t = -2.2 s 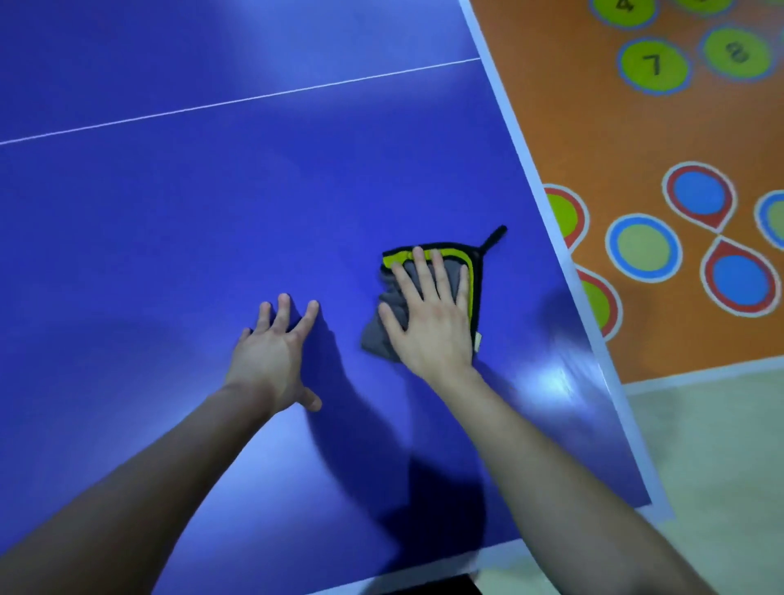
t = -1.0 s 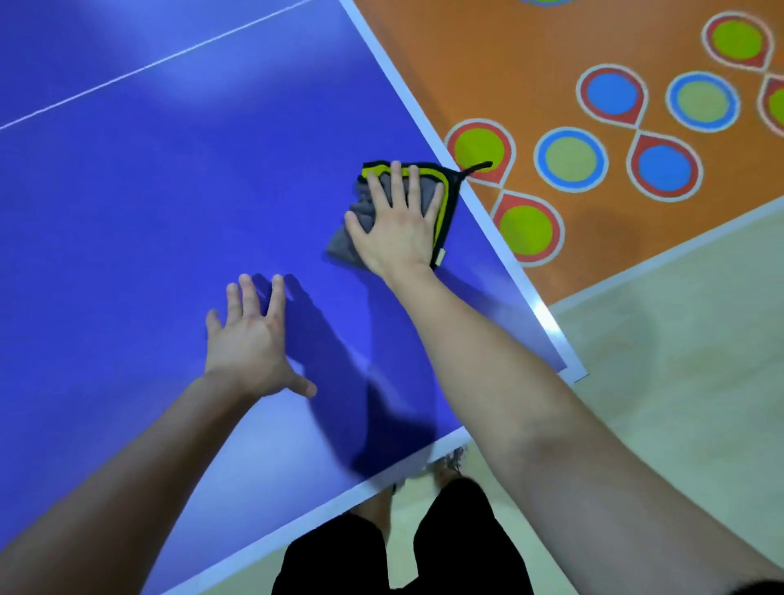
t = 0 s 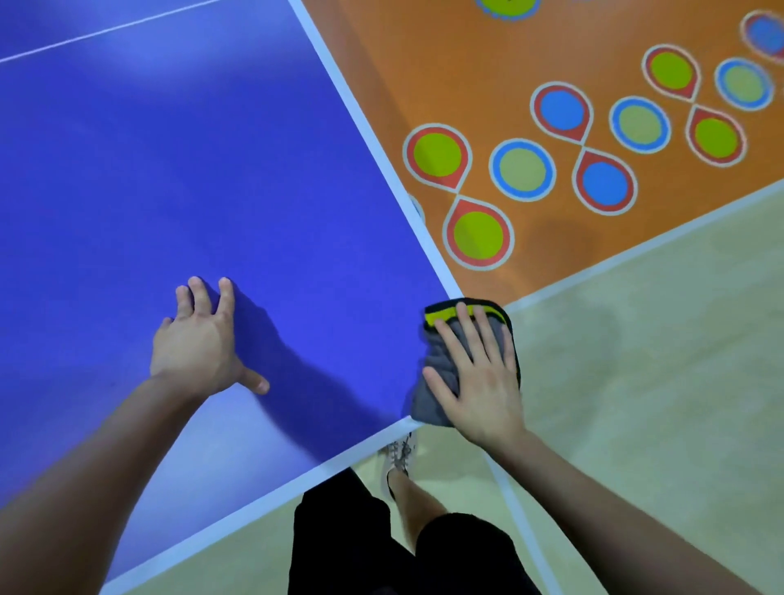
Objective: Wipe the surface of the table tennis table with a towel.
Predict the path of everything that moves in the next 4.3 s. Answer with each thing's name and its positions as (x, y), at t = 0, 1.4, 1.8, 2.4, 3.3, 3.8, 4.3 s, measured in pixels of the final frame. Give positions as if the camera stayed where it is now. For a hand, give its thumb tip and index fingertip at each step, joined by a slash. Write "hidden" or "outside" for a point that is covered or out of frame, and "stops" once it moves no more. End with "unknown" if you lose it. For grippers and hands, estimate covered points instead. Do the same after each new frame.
gray towel with yellow and black trim: (467, 362) (226, 86) (258, 25) (209, 53) outside (119, 89) (279, 102)
left hand: (282, 396)/(223, 277) (189, 245)/(113, 159) (187, 240)/(107, 151) (85, 274)/outside (75, 290)/outside (73, 291)/outside (73, 295)/outside
right hand: (429, 365)/(444, 317) (184, 105)/(181, 59) (212, 25)/outside (161, 60)/(174, 25) outside (71, 99)/(86, 63) (236, 98)/(263, 72)

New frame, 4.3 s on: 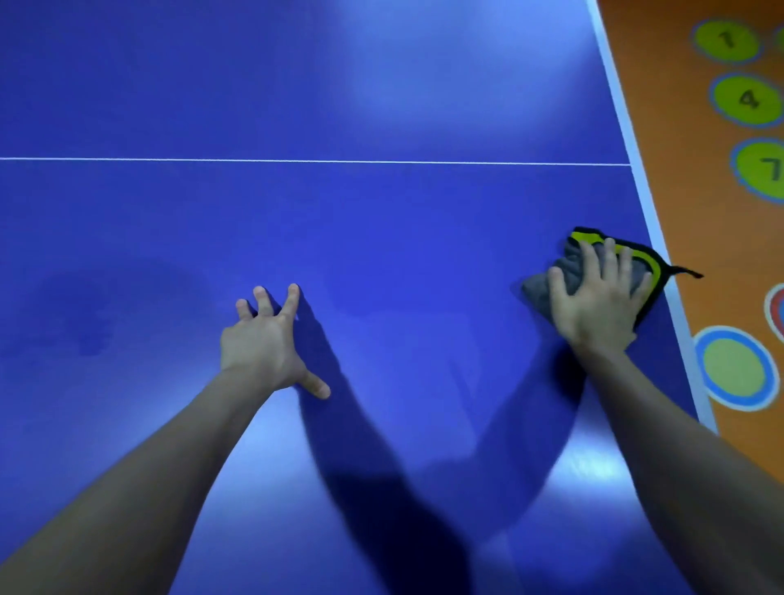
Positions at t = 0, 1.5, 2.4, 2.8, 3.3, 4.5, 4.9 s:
gray towel with yellow and black trim: (597, 286) (374, 441) outside outside outside outside outside
left hand: (338, 403)/(297, 280) (277, 542)/(252, 390) outside/(269, 527) outside/(276, 560) outside/(277, 559) outside/(276, 559) outside/(243, 560)
right hand: (557, 269)/(587, 246) (326, 445)/(351, 389) (476, 591)/(495, 531) outside/(392, 584) outside outside outside

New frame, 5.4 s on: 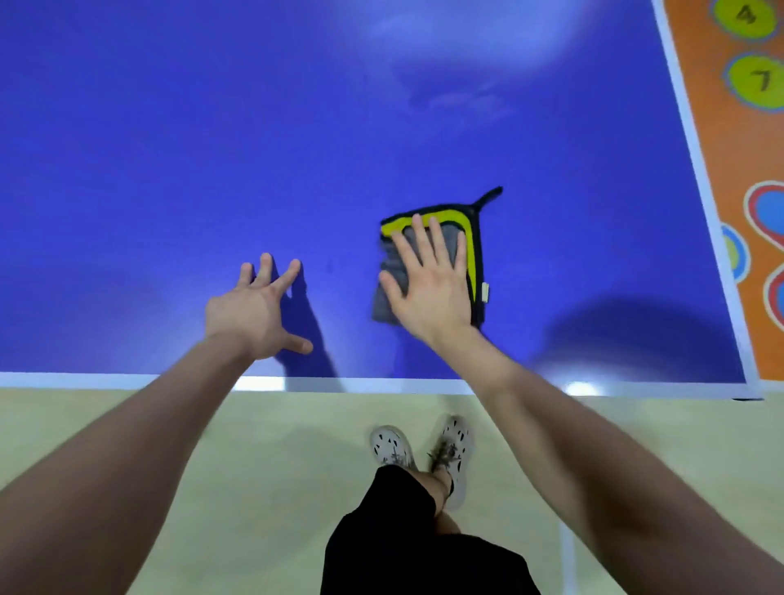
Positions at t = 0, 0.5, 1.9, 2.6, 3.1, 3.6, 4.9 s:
gray towel with yellow and black trim: (430, 266) (402, 224) (385, 289) (412, 335) (364, 325) (430, 313) (464, 129)
left hand: (319, 347)/(299, 252) (317, 345)/(299, 252) (329, 239)/(315, 263) (293, 360)/(269, 260) (295, 360)/(273, 256) (293, 360)/(273, 257) (313, 154)/(294, 61)
right hand: (386, 270)/(401, 230) (356, 225)/(373, 191) (455, 256)/(437, 254) (373, 366)/(375, 309) (312, 340)/(317, 288) (379, 310)/(401, 259) (417, 134)/(438, 95)

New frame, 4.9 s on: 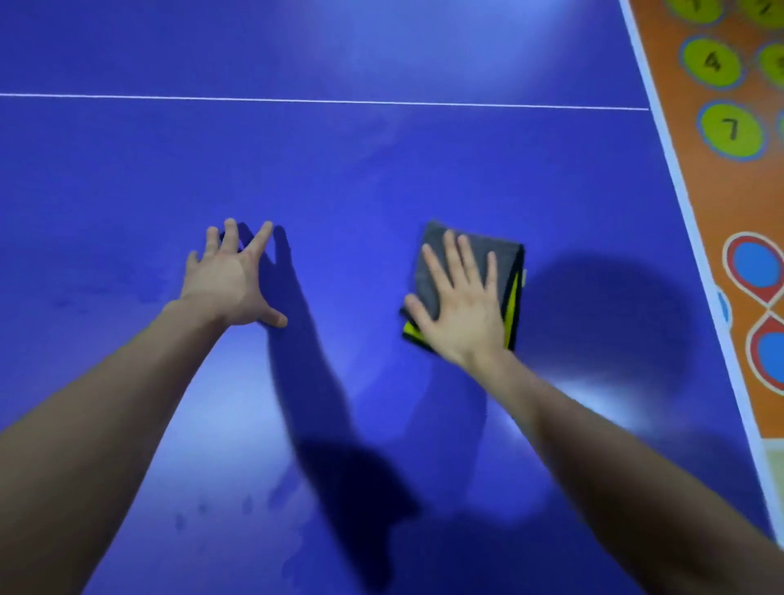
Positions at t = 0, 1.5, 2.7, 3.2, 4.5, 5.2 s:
gray towel with yellow and black trim: (467, 291) (371, 257) (376, 254) (339, 485) outside outside
left hand: (293, 327)/(265, 217) (294, 325)/(276, 211) (270, 384)/(233, 294) (252, 448)/(219, 328) (87, 585)/(126, 440) (59, 588)/(122, 450)
right hand: (413, 296)/(435, 247) (329, 281)/(323, 225) (329, 263)/(334, 216) (309, 522)/(284, 458) (257, 564)/(327, 535) (86, 588)/(129, 522)

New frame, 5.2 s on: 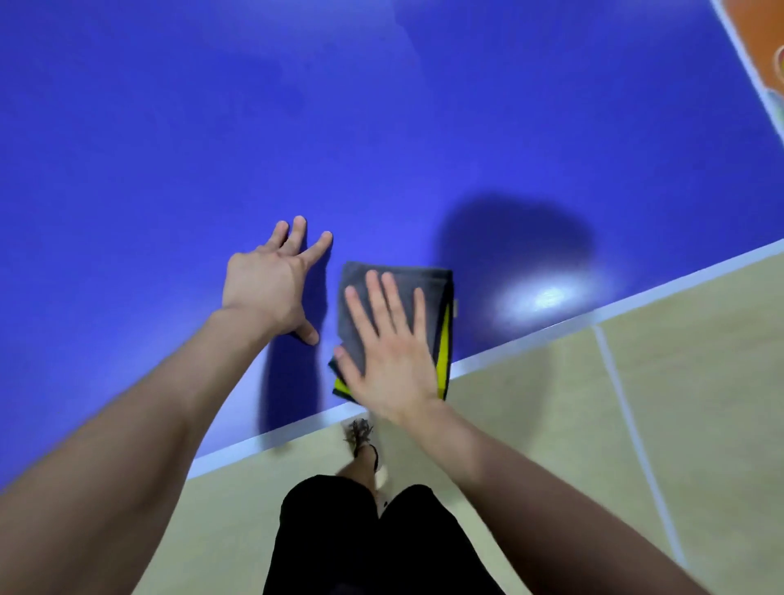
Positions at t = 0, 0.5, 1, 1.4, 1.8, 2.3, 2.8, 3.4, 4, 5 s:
gray towel with yellow and black trim: (396, 332) (461, 321) (490, 187) (407, 247) (416, 173) (397, 20) outside (364, 6) (369, 37) outside
left hand: (320, 349)/(334, 228) (319, 348)/(334, 228) (317, 348)/(334, 231) (323, 345)/(336, 222) (321, 246)/(321, 176) (292, 142)/(258, 28) (289, 143)/(262, 24) (291, 138)/(264, 20) (292, 137)/(264, 17) (251, 160)/(163, 47)
right hand: (343, 342)/(359, 284) (408, 313)/(448, 267) (448, 173)/(473, 137) (375, 268)/(358, 221) (373, 195)/(371, 138) (349, 11)/outside (337, 13)/outside (329, 28)/outside (340, 66)/(318, 16) outside

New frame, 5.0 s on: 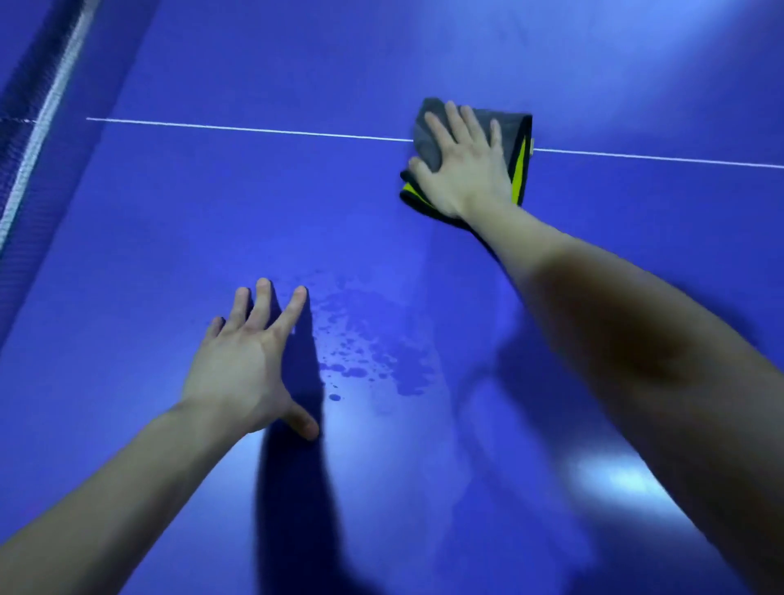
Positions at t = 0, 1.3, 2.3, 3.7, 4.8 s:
gray towel with yellow and black trim: (469, 163) (512, 387) (452, 449) outside (392, 477)
left hand: (336, 439)/(301, 272) (330, 447)/(304, 277) outside/(206, 563) outside/(211, 558) outside/(202, 555)
right hand: (414, 160)/(434, 118) (450, 393)/(456, 327) (386, 441)/(416, 372) outside (325, 466)/(343, 398)

